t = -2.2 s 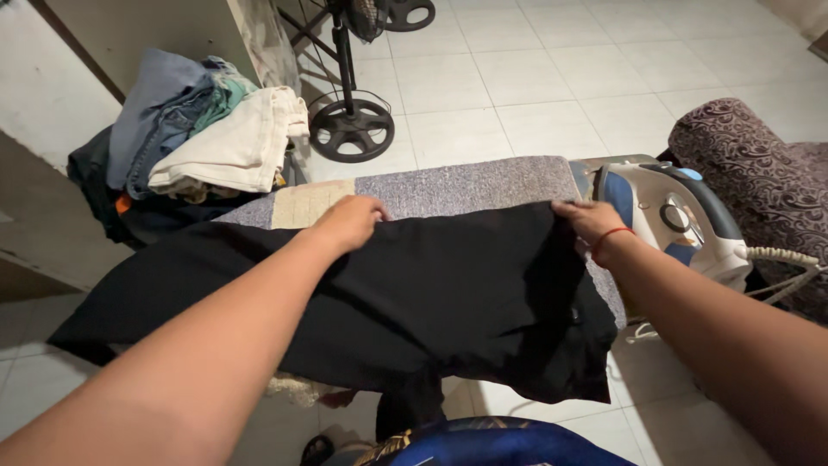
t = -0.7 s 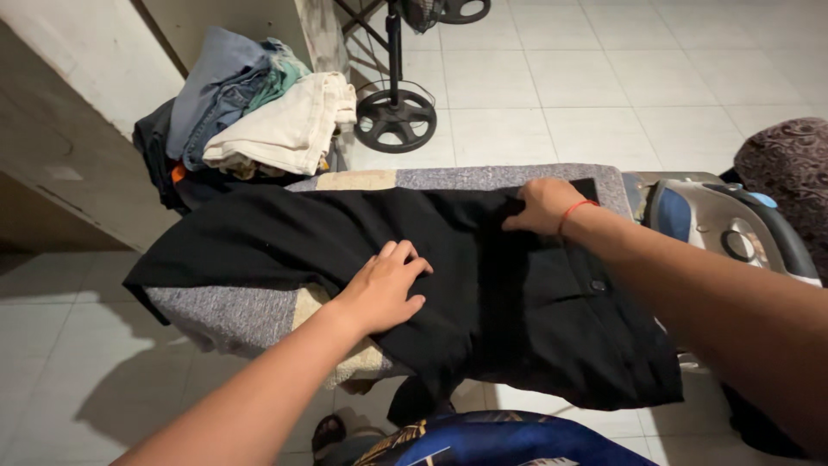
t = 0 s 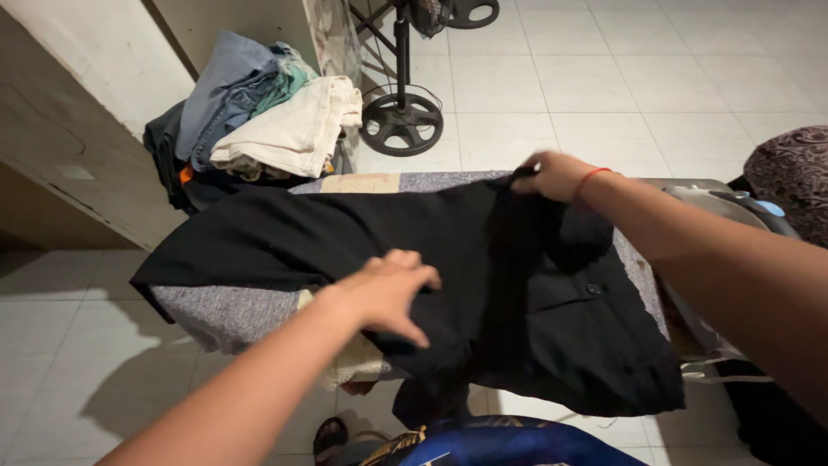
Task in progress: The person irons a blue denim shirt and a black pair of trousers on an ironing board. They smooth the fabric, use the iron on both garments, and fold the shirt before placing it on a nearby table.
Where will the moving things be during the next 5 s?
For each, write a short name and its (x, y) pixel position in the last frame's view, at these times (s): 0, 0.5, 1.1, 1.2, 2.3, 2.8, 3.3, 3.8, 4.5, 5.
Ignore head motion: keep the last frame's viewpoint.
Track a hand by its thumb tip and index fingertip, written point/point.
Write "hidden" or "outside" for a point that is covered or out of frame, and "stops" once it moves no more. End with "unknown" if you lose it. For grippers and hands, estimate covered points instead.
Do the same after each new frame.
black trousers: (446, 272) (419, 271) (424, 277) (422, 277) (424, 283) (423, 283) (439, 258) (431, 263) (433, 266) (400, 263)
white and blue steam iron: (731, 214) (731, 214) (731, 214) (731, 214) (731, 214) (731, 214) (731, 214) (731, 214) (731, 214) (716, 261)
left hand: (419, 344)/(433, 285) (215, 250)/(222, 268) (212, 260)/(217, 273) (212, 255)/(218, 264) (158, 280)/(160, 285) (137, 274)/(149, 277) (183, 239)/(192, 236) (170, 230)/(190, 221) (113, 276)/(60, 284) (383, 261)/(375, 223)
right hand: (516, 185)/(521, 169) (527, 238)/(535, 222) (574, 235)/(597, 245) (579, 230)/(596, 241) (623, 301)/(617, 267) (589, 216)/(588, 226) (626, 186)/(669, 164) (466, 325)/(464, 310) (488, 325)/(485, 316) (722, 219)/(752, 252)

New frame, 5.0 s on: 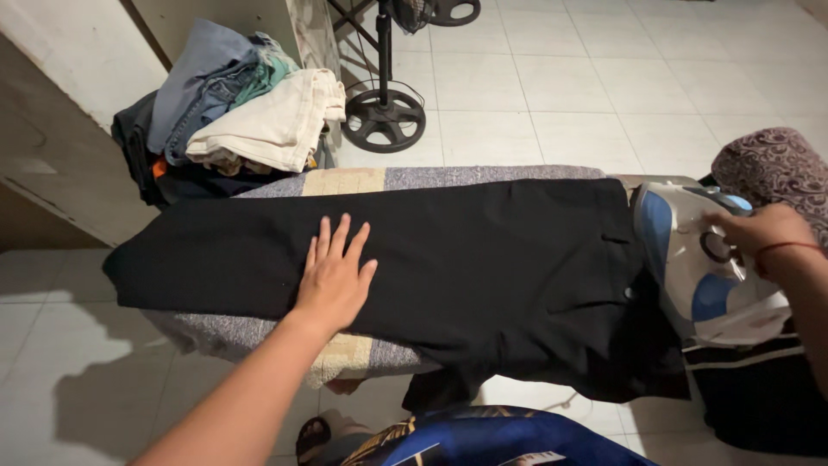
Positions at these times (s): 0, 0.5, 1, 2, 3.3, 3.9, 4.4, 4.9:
white and blue steam iron: (705, 259) (737, 184) (524, 228) (476, 217) (457, 277) (330, 301) (372, 292) (457, 247)
left hand: (374, 263)/(365, 223) (313, 259)/(282, 220) (299, 275)/(268, 230) (309, 278)/(262, 230) (258, 275)/(230, 236) (231, 278)/(229, 239) (245, 273)/(242, 235) (272, 276)/(212, 243)
right hand: (708, 216)/(737, 249) (705, 131)/(725, 153) (512, 207)/(544, 197) (455, 201)/(492, 195) (444, 260)/(461, 252) (327, 278)/(375, 274) (373, 264)/(418, 264) (442, 227)/(494, 229)

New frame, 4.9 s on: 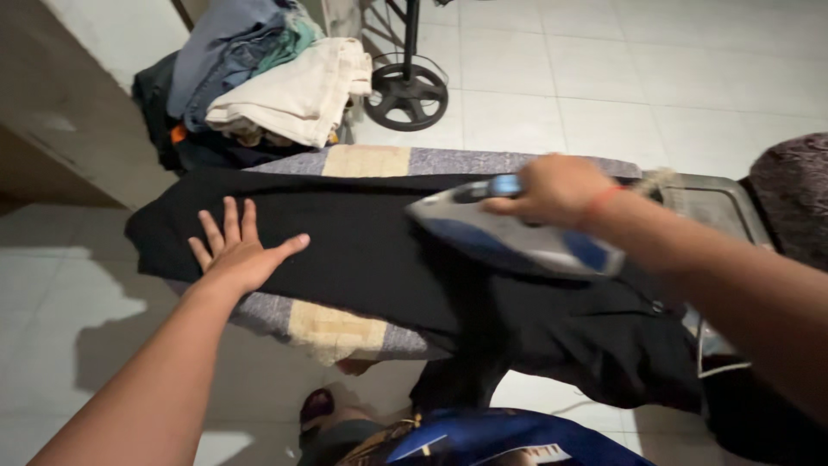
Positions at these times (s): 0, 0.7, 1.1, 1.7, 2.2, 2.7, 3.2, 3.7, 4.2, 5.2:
white and blue steam iron: (517, 233) (544, 190) (617, 210) (552, 224) (487, 209) (416, 206) (467, 266) (403, 271) (391, 244) (553, 208)
left hand: (303, 244)/(245, 204) (341, 247)/(277, 190) (330, 251)/(265, 194) (327, 248)/(260, 191) (332, 251)/(266, 193) (326, 249)/(265, 197) (268, 238)/(270, 201) (244, 241)/(257, 203) (280, 233)/(281, 198) (349, 241)/(311, 184)
right hand: (486, 211)/(539, 218) (478, 173)/(533, 178) (569, 195)/(631, 201) (536, 233)/(563, 209) (459, 189)/(515, 198) (406, 175)/(463, 185) (467, 274)/(493, 250) (392, 259)/(439, 259) (379, 226)/(428, 220) (512, 183)/(569, 190)

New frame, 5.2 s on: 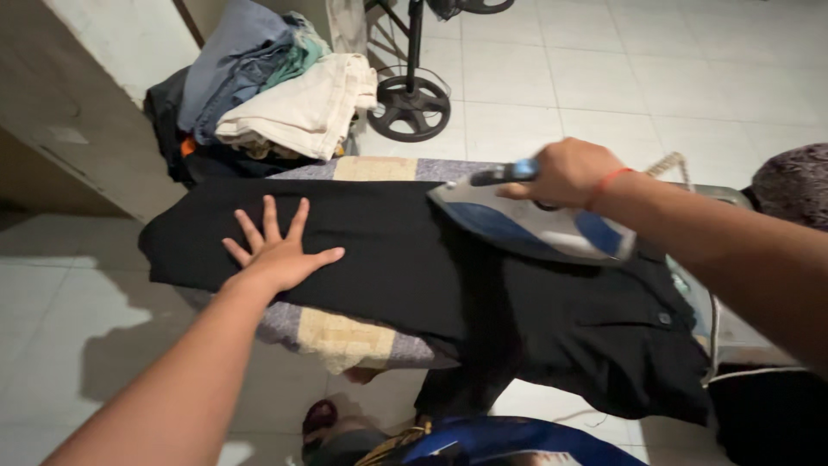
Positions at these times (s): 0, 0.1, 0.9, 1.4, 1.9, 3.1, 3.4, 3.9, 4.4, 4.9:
black trousers: (427, 272) (427, 272) (427, 272) (427, 272) (427, 272) (429, 258) (446, 260) (440, 277) (451, 272) (451, 272)
white and blue steam iron: (537, 220) (580, 224) (557, 225) (474, 218) (657, 244) (660, 252) (660, 252) (660, 252) (660, 252) (690, 240)
left hand: (342, 256)/(304, 200) (341, 257)/(303, 200) (336, 261)/(295, 200) (343, 260)/(303, 201) (342, 260)/(300, 201) (510, 316)/(512, 302) (347, 239)/(350, 229) (220, 248)/(194, 261) (218, 249)/(195, 223) (345, 265)/(338, 217)
right hand: (501, 195)/(557, 201) (545, 199)/(603, 208) (531, 218)/(576, 213) (445, 185)/(499, 195) (616, 216)/(678, 232) (546, 175)/(537, 161) (479, 326)/(485, 303) (508, 340)/(498, 326) (653, 212)/(682, 179) (692, 177)/(715, 201)

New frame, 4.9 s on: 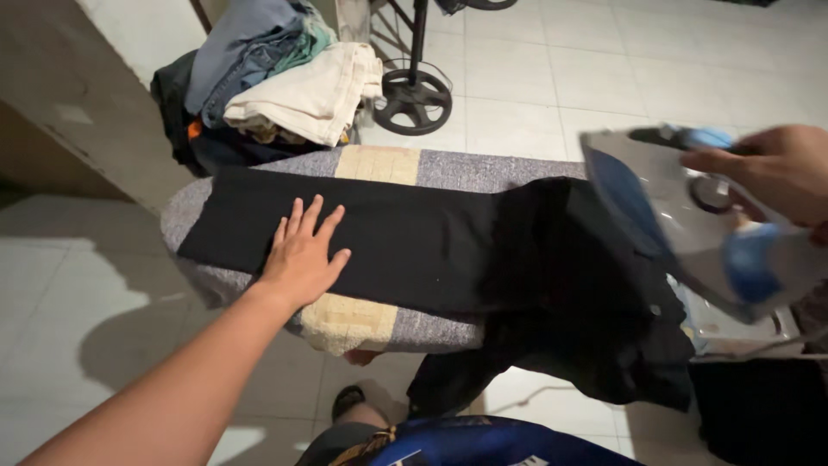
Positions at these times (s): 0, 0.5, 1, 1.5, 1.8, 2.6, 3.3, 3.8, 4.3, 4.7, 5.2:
white and blue steam iron: (699, 214) (365, 266) (334, 249) (324, 296) (296, 232) (262, 193) (237, 213) (228, 244) (222, 257) (194, 244) (203, 255)
left hand: (349, 253)/(343, 205) (347, 271)/(311, 199) (328, 277)/(295, 199) (327, 278)/(297, 197) (322, 276)/(296, 196) (296, 259)/(267, 186) (242, 262)/(205, 199) (235, 273)/(211, 205) (185, 251)/(165, 210) (170, 229)/(172, 205) (211, 250)/(169, 207)
right hand: (694, 167)/(715, 191) (385, 225)/(423, 228) (442, 191)/(477, 215) (441, 250)/(475, 276) (418, 176)/(449, 209) (348, 166)/(387, 189) (291, 181)/(340, 196) (324, 242)/(359, 228) (303, 258)/(338, 242) (206, 226)/(255, 213) (299, 237)/(347, 235)

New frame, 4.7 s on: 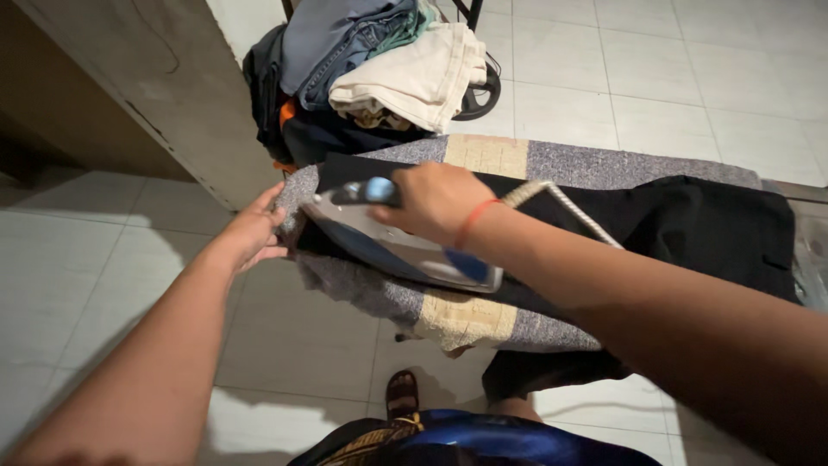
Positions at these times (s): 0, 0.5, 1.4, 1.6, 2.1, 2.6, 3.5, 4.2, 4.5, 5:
black trousers: (589, 220) (589, 220) (589, 220) (589, 220) (589, 220) (589, 220) (589, 220) (589, 220) (589, 220) (490, 250)
white and blue steam iron: (401, 236) (493, 254) (475, 234) (443, 217) (495, 249) (504, 241) (563, 276) (569, 289) (569, 290) (550, 256)
left hand: (287, 210)/(283, 185) (328, 234)/(279, 186) (324, 230)/(279, 182) (328, 229)/(286, 182) (313, 226)/(302, 167) (404, 236)/(400, 191) (401, 236)/(396, 192) (402, 235)/(398, 189) (401, 233)/(395, 190) (343, 202)/(310, 165)
right hand: (374, 214)/(410, 203) (469, 232)/(508, 233) (447, 205)/(490, 210) (412, 183)/(458, 192) (468, 209)/(505, 224) (485, 196)/(521, 211) (551, 218)/(581, 247) (559, 238)/(582, 256) (557, 241)/(586, 272) (541, 203)/(570, 234)

